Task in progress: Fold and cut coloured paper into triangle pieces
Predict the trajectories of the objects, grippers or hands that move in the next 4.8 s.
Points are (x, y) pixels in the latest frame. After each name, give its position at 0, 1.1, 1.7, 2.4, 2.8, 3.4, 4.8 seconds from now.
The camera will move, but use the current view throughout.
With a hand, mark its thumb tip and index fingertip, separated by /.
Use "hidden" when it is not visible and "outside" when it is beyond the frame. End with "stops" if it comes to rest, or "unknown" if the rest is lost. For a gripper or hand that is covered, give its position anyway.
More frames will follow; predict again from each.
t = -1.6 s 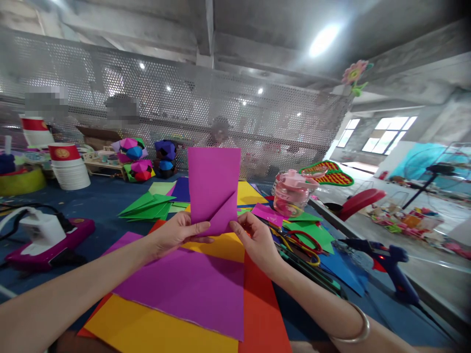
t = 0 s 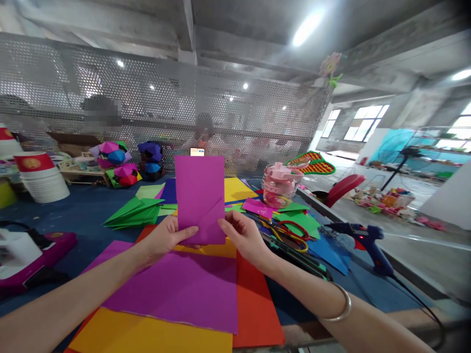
small purple paper sheet: (200, 200) (205, 217) (201, 225) (197, 247) (198, 254) (195, 252) (193, 251)
yellow and red scissors: (287, 231) (287, 231) (287, 231) (287, 231) (287, 231) (280, 229) (230, 255)
left hand: (206, 231)/(208, 233) (211, 247)/(201, 256) (192, 219)/(176, 229) (208, 268)/(206, 272) (204, 272)/(201, 273) (205, 270)/(214, 262) (206, 269)/(213, 266)
right hand: (219, 221)/(225, 230) (214, 228)/(214, 231) (210, 236)/(213, 240) (213, 254)/(215, 255) (221, 248)/(220, 237) (290, 235)/(279, 217) (219, 249)/(218, 248)

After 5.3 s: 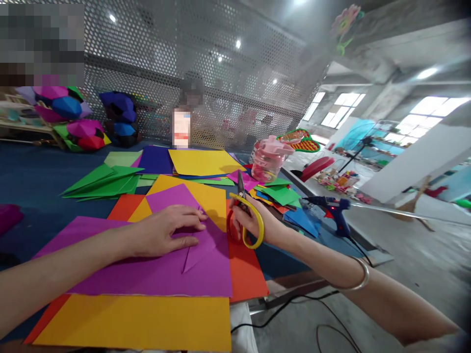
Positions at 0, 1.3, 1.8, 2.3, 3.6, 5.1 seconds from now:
small purple paper sheet: (184, 224) (176, 218) (175, 216) (175, 213) (187, 223) (187, 222)
yellow and red scissors: (244, 213) (207, 238) (199, 243) (195, 243) (253, 213) (290, 210)
left hand: (197, 240)/(204, 231) (191, 234)/(193, 238) unknown
right hand: (228, 209)/(230, 207) (186, 234)/(191, 232) (180, 235)/(184, 235) (179, 236)/(182, 238) (239, 206)/(241, 206) (226, 195)/(225, 194)

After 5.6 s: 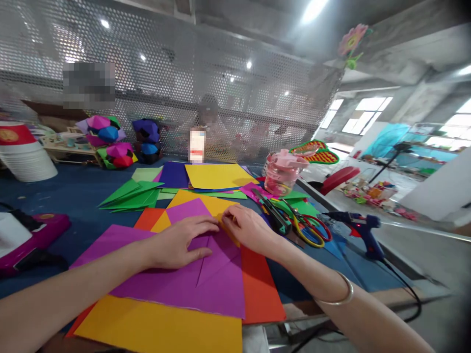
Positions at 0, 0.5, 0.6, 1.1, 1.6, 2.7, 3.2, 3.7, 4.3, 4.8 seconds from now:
small purple paper sheet: (202, 237) (202, 238) (201, 238) (206, 241) (206, 248) (202, 242) (202, 242) (203, 242) (204, 240) (206, 271)
black and teal utility knife: (274, 214) (271, 206) (271, 206) (273, 212) (284, 278) (278, 308) (274, 312) (273, 322) (275, 319) outside
large purple paper sheet: (162, 274) (162, 274) (162, 274) (162, 274) (162, 274) (162, 274) (162, 274) (162, 274) (152, 276) (144, 285)
golden yellow paper sheet: (179, 275) (179, 275) (179, 275) (179, 275) (179, 275) (179, 275) (179, 275) (179, 275) (183, 273) (193, 269)
left hand: (210, 252)/(220, 233) (214, 250)/(216, 218) (215, 252)/(215, 215) (214, 259)/(225, 225) (215, 259)/(230, 230) (218, 261)/(232, 248) unknown
right hand: (226, 217)/(225, 221) (265, 203)/(274, 198) (266, 210)/(275, 204) (276, 223)/(277, 222) (304, 301)/(280, 275) (292, 327)/(261, 289) (287, 334)/(255, 295) (289, 351)/(257, 310) (286, 343)/(259, 291) outside/(277, 335)

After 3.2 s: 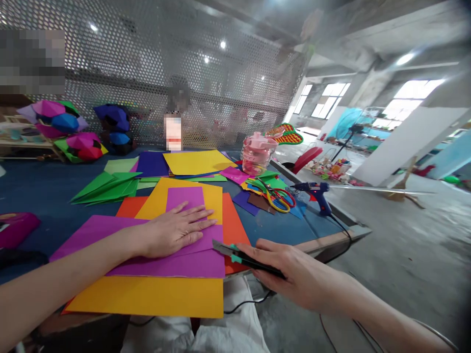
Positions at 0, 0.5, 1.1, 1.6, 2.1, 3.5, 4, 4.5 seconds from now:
small purple paper sheet: (187, 220) (188, 220) (189, 219) (191, 239) (200, 220) (207, 221) (201, 236) (195, 233)
black and teal utility knife: (249, 260) (248, 266) (250, 264) (262, 298) (261, 267) (265, 263) (264, 282) (257, 272)
large purple paper sheet: (142, 250) (142, 250) (141, 251) (135, 253) (158, 226) (148, 224) stops
golden yellow paper sheet: (166, 248) (166, 248) (172, 247) (180, 239) (188, 215) (193, 209) stops
orange paper sheet: (171, 240) (171, 240) (171, 240) (176, 243) (182, 237) (184, 233) stops
right hand: (258, 272)/(235, 251) (259, 281)/(236, 261) (257, 278)/(237, 248) (274, 323)/(250, 272) (268, 283)/(253, 247) (272, 276)/(252, 243) (275, 296)/(250, 265) (265, 282)/(241, 253)

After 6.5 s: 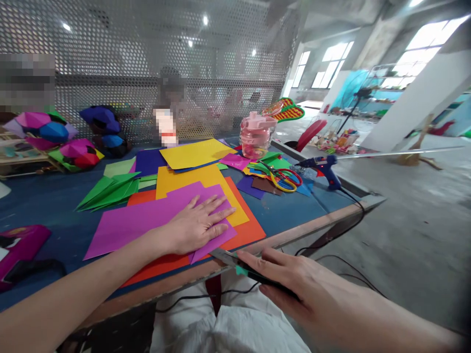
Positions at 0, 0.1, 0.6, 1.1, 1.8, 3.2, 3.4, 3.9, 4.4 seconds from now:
purple paper triangle: hidden hidden hidden hidden hidden (194, 199) (196, 196) (186, 196) (129, 179)
black and teal utility knife: (252, 273) (251, 273) (242, 273) (237, 274) (231, 280) hidden (264, 180) stops
right hand: (269, 284)/(234, 251) (268, 285)/(234, 253) (263, 285)/(229, 254) (257, 291)/(222, 257) (252, 293)/(221, 262) (220, 227)/(211, 211) (203, 201)/(206, 197) (198, 196)/(199, 189) (203, 184)/(201, 181)

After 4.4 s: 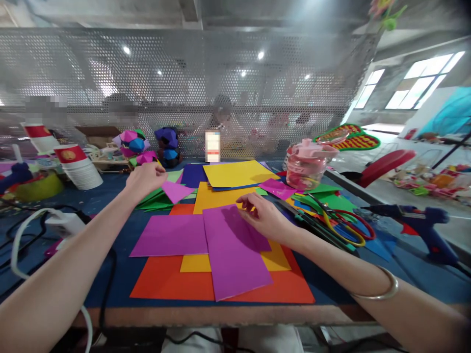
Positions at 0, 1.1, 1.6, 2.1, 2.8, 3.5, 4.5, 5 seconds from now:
small purple paper sheet: (234, 250) (238, 252) (231, 232) (229, 228) (227, 222) (233, 204) (216, 208) (215, 220)
left hand: (173, 168)/(170, 163) (219, 212)/(213, 210) (209, 195)/(204, 198) (208, 192)/(203, 196) (209, 188)/(202, 193) (224, 209)/(226, 196) (200, 207)/(208, 197) (210, 191)/(208, 180)
right hand: (240, 211)/(238, 207) (241, 215)/(237, 211) (240, 206)/(238, 214) (241, 205)/(238, 205) (241, 207)/(237, 201) (251, 198)/(248, 196) (249, 205)/(234, 199) (239, 233)/(228, 231)

